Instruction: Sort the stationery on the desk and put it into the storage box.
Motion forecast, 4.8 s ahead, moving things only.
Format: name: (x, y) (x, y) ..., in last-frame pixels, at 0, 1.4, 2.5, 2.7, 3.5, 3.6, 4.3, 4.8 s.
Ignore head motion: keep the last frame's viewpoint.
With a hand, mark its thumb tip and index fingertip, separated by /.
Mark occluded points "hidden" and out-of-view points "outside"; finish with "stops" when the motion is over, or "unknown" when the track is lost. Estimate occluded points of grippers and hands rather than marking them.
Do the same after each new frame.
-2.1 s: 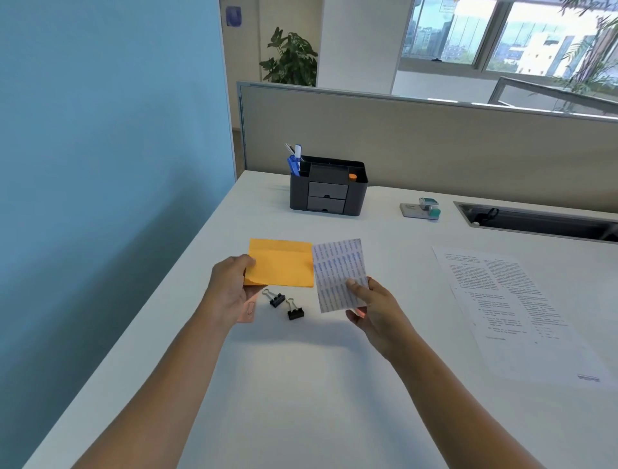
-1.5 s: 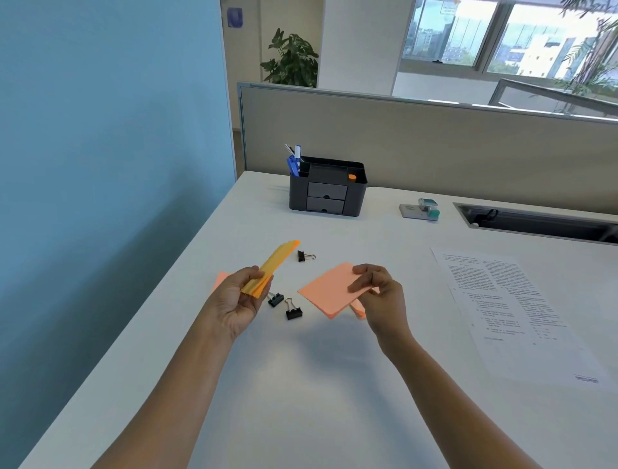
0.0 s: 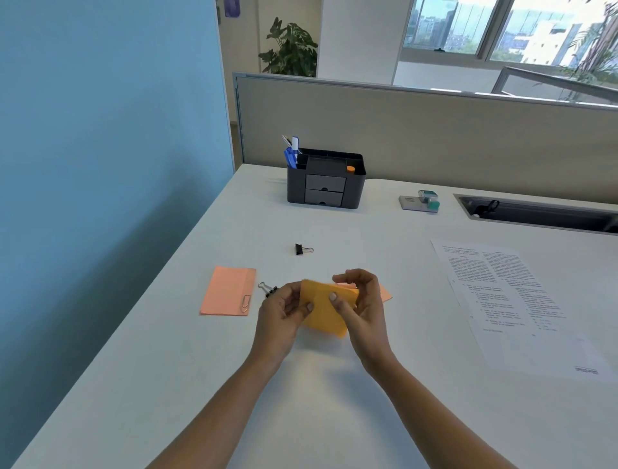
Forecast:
yellow sticky note pad: (325, 308) (322, 257) (345, 139) (344, 151) stops
left hand: (310, 304)/(313, 286) (308, 252)/(310, 241) (336, 176)/(320, 158) (337, 177)/(320, 156) (334, 184)/(318, 164) (332, 195)/(315, 180) (334, 185)/(321, 164) (324, 244)/(315, 230)
right hand: (331, 295)/(341, 277) (348, 234)/(343, 227) (362, 124)/(361, 123) (358, 141)/(357, 140) (358, 148)/(357, 156) (357, 147)/(357, 154) (356, 168)/(353, 167) (348, 242)/(343, 240)

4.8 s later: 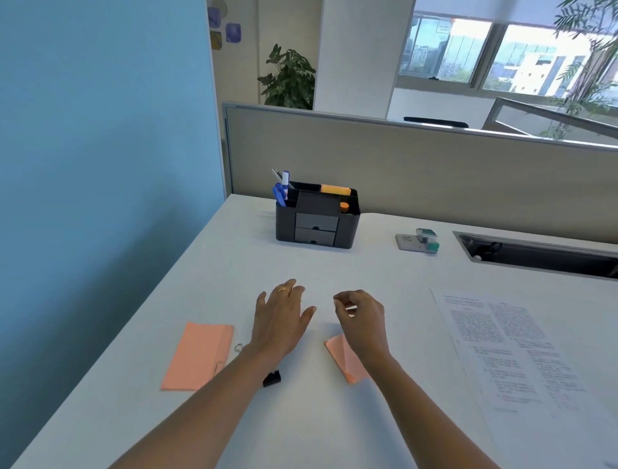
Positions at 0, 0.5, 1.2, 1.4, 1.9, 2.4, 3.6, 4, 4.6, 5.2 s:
pink sticky note pad: (198, 356) (196, 345) (215, 358) (216, 357) (262, 362) (275, 366) (269, 367) (272, 371) (285, 374) (287, 392)
small peach sticky note pad: (345, 358) (347, 351) (342, 374) (342, 382) (337, 449) (337, 449) (337, 382) (328, 381) (316, 395) (288, 425)
metal paper clips: (219, 367) (222, 375) (226, 385) (227, 386) hidden hidden (198, 389) stops
left hand: (312, 301)/(303, 281) (226, 363)/(228, 356) (215, 378)/(181, 344) (215, 377)/(194, 359) (231, 367)/(248, 362) (261, 369)/(272, 356) (243, 370)/(246, 355) (244, 368)/(247, 354) (257, 368)/(264, 356) (288, 377)/(281, 349)
right hand: (340, 298)/(334, 294) (341, 366)/(348, 343) (344, 379)/(344, 369) (343, 379)/(343, 369) (312, 369)/(320, 341) (275, 404)/(277, 386) (356, 361)/(352, 365) (343, 348)/(336, 329) (332, 353)/(329, 322) (316, 362)/(310, 339)

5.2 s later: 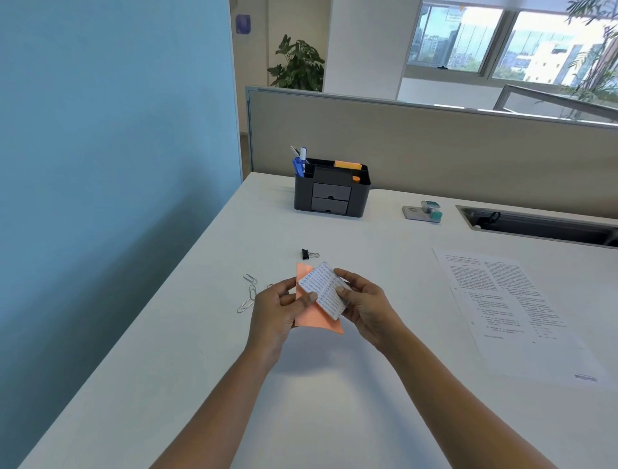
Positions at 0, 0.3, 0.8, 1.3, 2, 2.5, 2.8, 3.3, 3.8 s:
pink sticky note pad: (313, 311) (309, 304) (309, 318) (311, 333) (317, 290) (320, 304) (320, 304) (318, 293) (323, 268)
small peach sticky note pad: (325, 289) (329, 285) (309, 294) (311, 308) (318, 319) (319, 314) (318, 314) (317, 315) (324, 283)
left hand: (316, 292)/(309, 274) (307, 291)/(306, 281) (287, 290)/(297, 290) (291, 295)/(302, 296) (298, 303)/(310, 290) (301, 308)/(316, 298) (301, 312)/(312, 303) (298, 314)/(307, 306) (301, 286)/(314, 276)
right hand: (336, 289)/(330, 273) (338, 282)/(335, 263) (339, 303)/(335, 309) (343, 312)/(333, 322) (330, 314)/(325, 290) (328, 317)/(329, 299) (326, 321)/(325, 303) (327, 319)/(323, 304) (341, 272)/(334, 266)

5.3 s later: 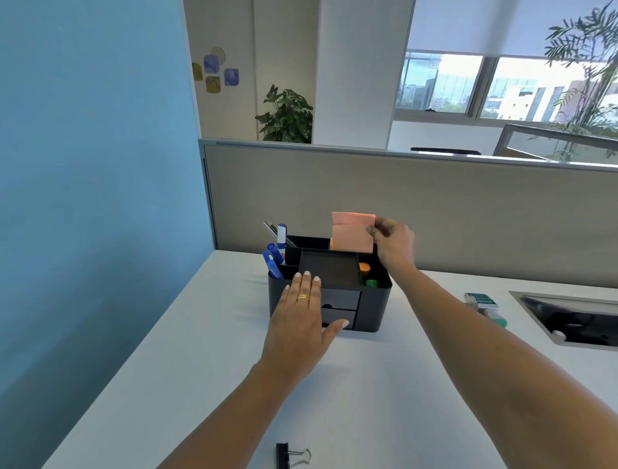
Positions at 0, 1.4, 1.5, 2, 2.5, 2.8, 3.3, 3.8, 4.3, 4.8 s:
pink sticky note pad: (352, 225) (350, 246) stops
black binder clip: (286, 456) (286, 456) (286, 456) (286, 456) (286, 456) (286, 456) (286, 456) outside outside outside
translucent upper organizer drawer: (336, 299) (336, 299) (336, 299) (328, 304) (327, 322) stops
left hand: (343, 302)/(312, 300) (318, 309)/(298, 261) (319, 312)/(299, 262) (321, 310)/(299, 263) (336, 325)/(299, 266) (334, 321)/(298, 267) (262, 387)/(256, 350) outside outside outside
right hand: (371, 228)/(369, 221) (329, 318)/(321, 313) (331, 317)/(320, 312) (338, 310)/(316, 303) (341, 335)/(313, 329) (335, 347)/(310, 342) (293, 413)/(282, 404) outside outside outside

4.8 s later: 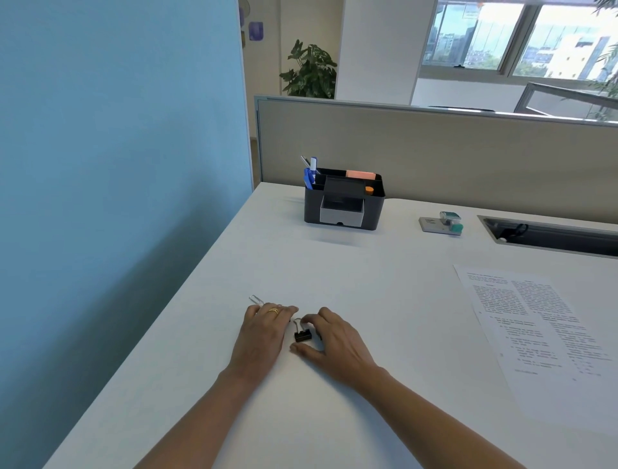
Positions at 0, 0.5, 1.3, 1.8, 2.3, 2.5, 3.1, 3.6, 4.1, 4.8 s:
black binder clip: (327, 321) (318, 326) (330, 297) (357, 206) hidden hidden hidden hidden hidden hidden
black binder clip: (289, 318) (289, 319) (301, 305) (331, 198) hidden hidden hidden hidden hidden hidden
black binder clip: (302, 335) (310, 326) (322, 298) (350, 199) (345, 207) (345, 207) (345, 207) (345, 207) hidden hidden
translucent upper organizer drawer: (341, 216) (341, 216) (341, 216) (341, 216) (341, 216) (341, 216) (340, 215) (340, 213) (341, 201) (343, 196)
left hand: (281, 324)/(294, 314) (288, 321)/(285, 314) (293, 316)/(300, 313) (329, 193)/(334, 189) (333, 188)/(332, 190) (326, 187)/(329, 184) (338, 225)/(324, 182) (338, 221)/(324, 181) (335, 214)/(325, 181) (332, 211)/(325, 184)
right hand: (292, 343)/(300, 318) (299, 324)/(312, 319) (314, 305)/(317, 298) (345, 198)/(348, 198) (351, 182)/(355, 192) (359, 185)/(358, 189) (343, 219)/(353, 186) (344, 213)/(351, 186) (347, 201)/(350, 188) (348, 199)/(350, 195)

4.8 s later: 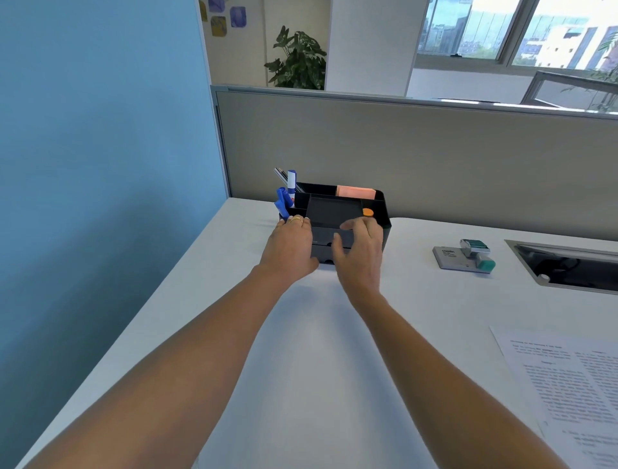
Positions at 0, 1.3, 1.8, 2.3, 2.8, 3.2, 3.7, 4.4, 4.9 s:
translucent lower organizer drawer: (323, 253) (334, 259) (337, 261) (331, 266) (329, 271) stops
left hand: (317, 250)/(306, 210) (311, 246)/(305, 218) (312, 245)/(306, 220) (306, 248)/(306, 217) (305, 248)/(305, 216) (312, 248)/(307, 212) (258, 328)/(264, 292) outside/(168, 457) outside
right hand: (339, 234)/(342, 227) (337, 264)/(331, 262) (311, 274)/(315, 248) (316, 278)/(325, 247) (312, 290)/(325, 255) (311, 318)/(310, 294) (306, 329)/(304, 309) (234, 441)/(219, 402) (221, 452)/(189, 428)

